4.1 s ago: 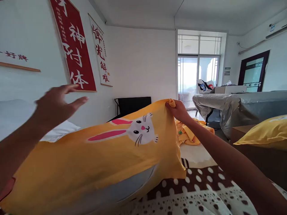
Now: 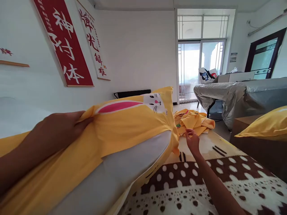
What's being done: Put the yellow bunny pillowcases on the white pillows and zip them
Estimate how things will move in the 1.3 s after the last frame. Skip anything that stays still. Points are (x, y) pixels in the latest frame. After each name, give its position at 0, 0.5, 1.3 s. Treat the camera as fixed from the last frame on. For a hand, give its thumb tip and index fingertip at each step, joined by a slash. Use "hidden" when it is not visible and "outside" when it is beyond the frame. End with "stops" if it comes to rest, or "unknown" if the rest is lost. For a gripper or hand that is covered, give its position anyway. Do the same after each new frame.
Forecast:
white pillow in yellow bunny pillowcase: (108, 170) (97, 167) (93, 162)
right hand: (183, 131)/(181, 132) (152, 171)/(155, 164) (167, 156)/(167, 157)

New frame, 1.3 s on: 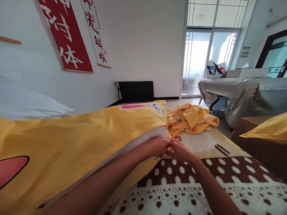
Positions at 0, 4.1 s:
white pillow in yellow bunny pillowcase: (83, 152) (105, 141)
right hand: (165, 151)/(165, 152) (170, 142)/(171, 140)

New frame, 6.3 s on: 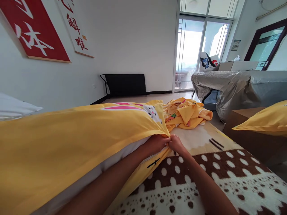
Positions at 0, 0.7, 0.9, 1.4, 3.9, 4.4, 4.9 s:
white pillow in yellow bunny pillowcase: (81, 150) (79, 151) (79, 150) (80, 151) (78, 154) stops
left hand: (168, 144)/(168, 144) (168, 145)/(167, 147) (163, 144)/(165, 148) (163, 139)/(169, 139) (166, 141)/(164, 145) unknown
right hand: (163, 140)/(165, 138) (168, 139)/(165, 141) (167, 138)/(165, 141) (167, 137)/(164, 139) (161, 144)/(163, 147) (160, 143)/(162, 146) (162, 151)/(163, 150)

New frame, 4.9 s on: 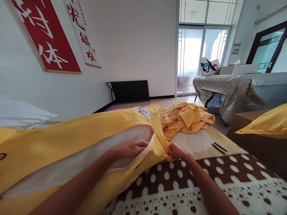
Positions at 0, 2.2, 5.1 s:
white pillow in yellow bunny pillowcase: (87, 156) (138, 169) (105, 199)
right hand: (165, 155)/(166, 154) outside (174, 130)/(174, 135)

